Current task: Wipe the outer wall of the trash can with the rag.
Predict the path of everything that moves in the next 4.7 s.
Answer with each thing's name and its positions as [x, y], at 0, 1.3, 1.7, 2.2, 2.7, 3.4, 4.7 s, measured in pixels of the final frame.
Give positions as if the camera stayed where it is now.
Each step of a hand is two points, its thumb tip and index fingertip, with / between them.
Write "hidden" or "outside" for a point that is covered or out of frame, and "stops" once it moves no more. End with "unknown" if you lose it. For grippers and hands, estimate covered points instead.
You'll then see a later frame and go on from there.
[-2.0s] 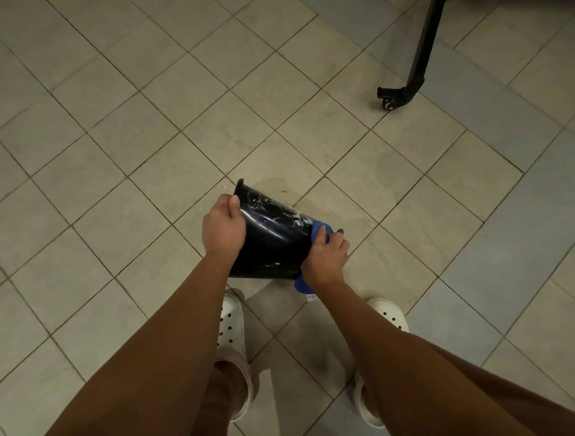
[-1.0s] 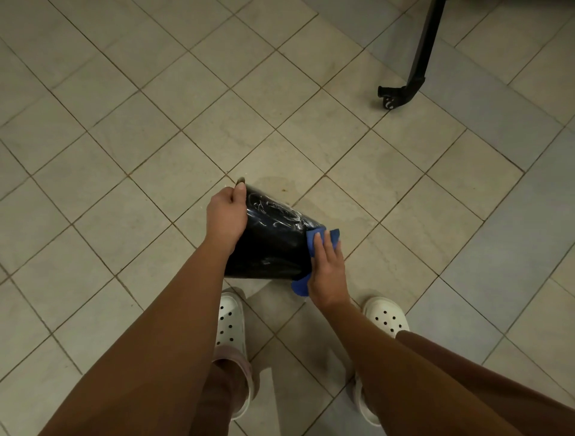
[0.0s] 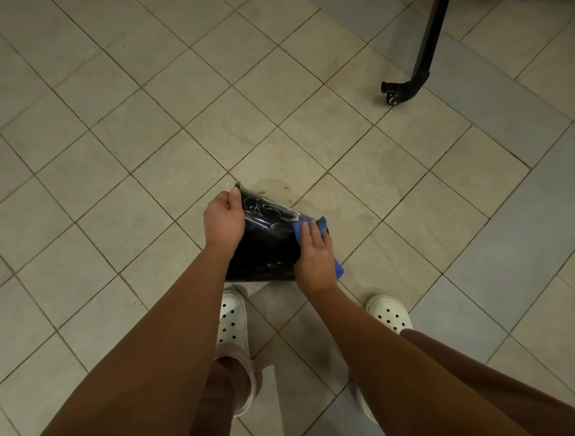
blue rag: [314, 246] [314, 248] [317, 252] [315, 246] [311, 244] [309, 246] [293, 232]
left hand: [231, 187]/[242, 200] [234, 184]/[243, 203] [235, 183]/[242, 205] [232, 182]/[242, 200] [235, 181]/[245, 199] [239, 186]/[246, 207] [241, 181]/[256, 194]
right hand: [304, 252]/[310, 217] [308, 252]/[317, 217] [317, 249]/[326, 221] [308, 258]/[318, 214] [308, 240]/[313, 207] [294, 262]/[298, 224] [276, 247]/[264, 207]

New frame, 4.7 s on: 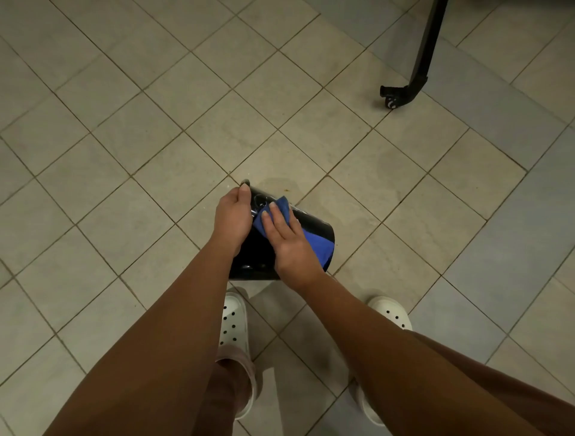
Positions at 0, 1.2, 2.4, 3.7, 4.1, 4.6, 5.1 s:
black plastic trash can: [278, 237] [280, 234] [283, 232] [286, 230] [288, 224] [283, 222] [280, 225]
blue rag: [295, 234] [297, 232] [293, 231] [296, 227] [300, 230] [303, 233] [309, 242]
left hand: [243, 184]/[258, 197] [247, 187]/[266, 203] [249, 186]/[266, 199] [256, 193]/[273, 197] [256, 191]/[273, 200] [252, 167]/[273, 192] [249, 177]/[255, 188]
right hand: [278, 249]/[266, 210] [278, 245]/[277, 203] [270, 243]/[259, 208] [277, 225]/[270, 188] [279, 238]/[284, 194] [293, 237]/[299, 198] [300, 254]/[307, 223]

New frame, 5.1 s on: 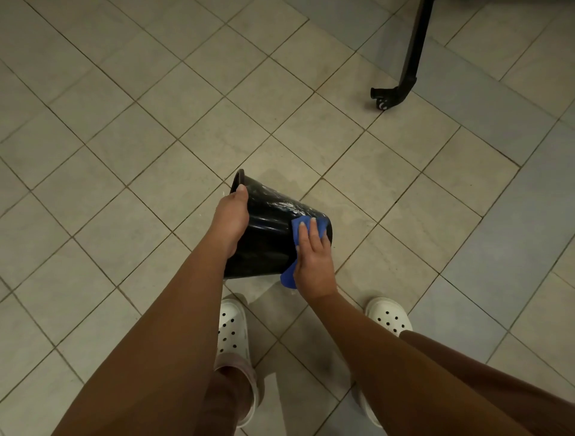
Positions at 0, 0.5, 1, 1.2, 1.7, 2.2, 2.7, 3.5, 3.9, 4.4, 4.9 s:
blue rag: [305, 246] [296, 238] [300, 241] [308, 246] [310, 247] [314, 249] [311, 251] [310, 247] [316, 250] stops
left hand: [242, 184]/[249, 194] [238, 188]/[253, 197] [234, 189]/[249, 199] [235, 189]/[250, 201] [234, 190]/[249, 206] [233, 192]/[248, 206] [232, 197]/[245, 205] [228, 186]/[242, 202] [236, 189]/[249, 206] [233, 190]/[246, 206] [237, 192]/[247, 211]
right hand: [296, 258]/[302, 227] [285, 255]/[284, 217] [291, 260]/[293, 220] [301, 245]/[313, 210] [306, 246]/[316, 212] [309, 249]/[320, 217] [314, 236]/[311, 217] [305, 262]/[304, 228] [309, 259]/[312, 224] [305, 254]/[308, 220] [309, 257]/[308, 224]

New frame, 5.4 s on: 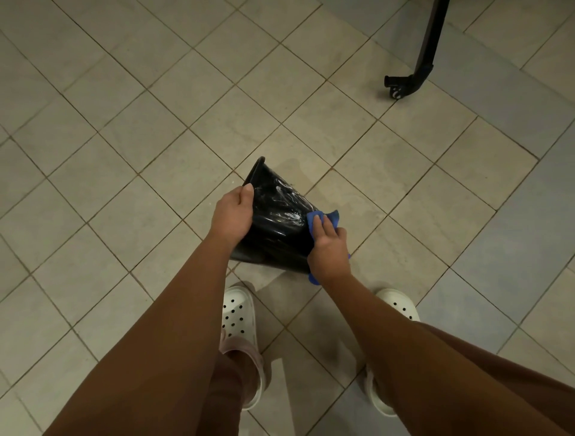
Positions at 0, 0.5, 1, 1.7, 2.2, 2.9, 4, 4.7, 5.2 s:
blue rag: [323, 241] [325, 250] [322, 243] [317, 234] [313, 238] [311, 232] [307, 229] [295, 230] [297, 225]
left hand: [248, 181]/[255, 202] [250, 181]/[258, 195] [252, 181]/[260, 197] [252, 181]/[259, 197] [247, 184]/[255, 202] [252, 182]/[260, 200] [251, 187]/[264, 199] [254, 189]/[266, 201] [257, 189]/[263, 207]
right hand: [318, 247]/[320, 212] [313, 277]/[317, 238] [320, 261]/[314, 225] [311, 246]/[304, 211] [303, 259]/[292, 225] [298, 238]/[291, 203] [289, 233]/[284, 200] [277, 247]/[269, 208] [276, 239]/[272, 198]

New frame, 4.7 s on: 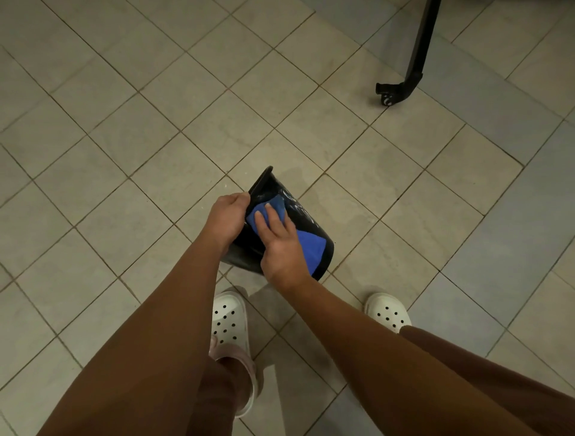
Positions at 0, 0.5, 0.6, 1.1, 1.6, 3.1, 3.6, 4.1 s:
black plastic trash can: [278, 233] [282, 232] [282, 230] [285, 231] [278, 238] [282, 219] [282, 223] [278, 222]
blue rag: [287, 235] [290, 231] [291, 227] [295, 227] [293, 227] [287, 221] [287, 223] [296, 226]
left hand: [246, 194]/[258, 206] [249, 194]/[256, 212] [250, 192]/[257, 209] [254, 192]/[261, 208] [258, 194]/[273, 202] [242, 182]/[263, 193] [243, 186]/[265, 195] [237, 185]/[254, 191]
right hand: [270, 252]/[261, 213] [269, 244]/[265, 203] [270, 242]/[268, 200] [273, 226]/[274, 186] [280, 243]/[270, 207] [273, 236]/[261, 196] [270, 234]/[261, 191] [282, 240]/[277, 199]

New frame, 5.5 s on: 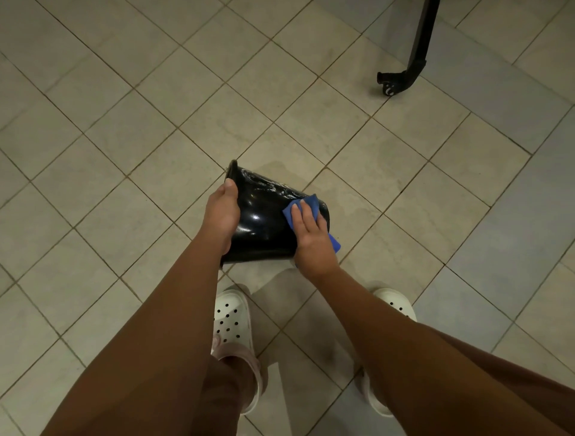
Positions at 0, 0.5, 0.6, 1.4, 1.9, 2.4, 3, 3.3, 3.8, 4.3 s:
black plastic trash can: [272, 219] [271, 218] [273, 217] [268, 222] [270, 231] [269, 237] [265, 238] [264, 238] [265, 240] [268, 236]
blue rag: [309, 226] [313, 227] [315, 231] [316, 242] [316, 251] [315, 244] [311, 243] [311, 242] [313, 244] [318, 249]
left hand: [228, 180]/[244, 188] [230, 178]/[248, 187] [232, 176]/[248, 185] [236, 188]/[251, 197] [229, 180]/[241, 194] [223, 178]/[232, 196] [218, 181]/[232, 195] [218, 181]/[234, 195] stops
right hand: [301, 252]/[298, 209] [305, 248]/[309, 203] [311, 240]/[316, 198] [315, 240]/[318, 207] [312, 262]/[312, 231] [310, 270]/[304, 231] [306, 248]/[305, 212] [297, 249]/[301, 213] [300, 253]/[307, 219] [307, 252]/[315, 221]

